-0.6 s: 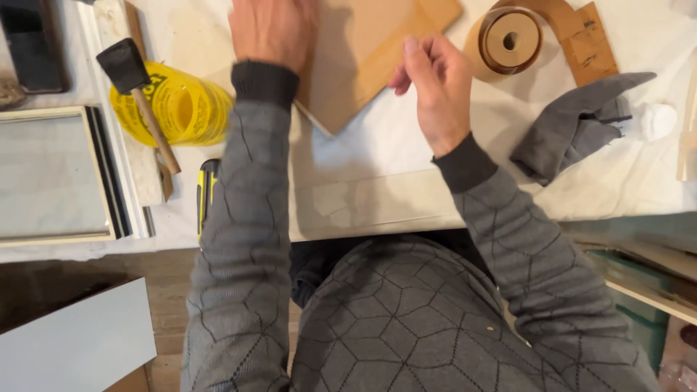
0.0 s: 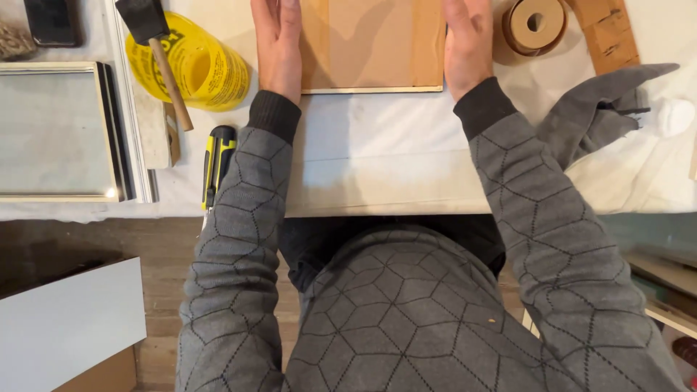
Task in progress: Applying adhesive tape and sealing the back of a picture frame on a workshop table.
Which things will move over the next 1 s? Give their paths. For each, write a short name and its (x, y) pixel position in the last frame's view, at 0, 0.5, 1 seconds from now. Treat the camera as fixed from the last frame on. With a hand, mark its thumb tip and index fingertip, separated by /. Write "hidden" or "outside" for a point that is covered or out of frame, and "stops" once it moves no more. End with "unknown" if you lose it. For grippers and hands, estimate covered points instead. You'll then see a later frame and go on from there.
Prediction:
picture frame with brown taped backing: (370, 16) (377, 46) (377, 46)
left hand: (286, 4)/outside (342, 80)/(303, 28) (417, 166)/(411, 102)
right hand: (453, 3)/outside (448, 42)/(470, 29) (445, 88)/(466, 88)

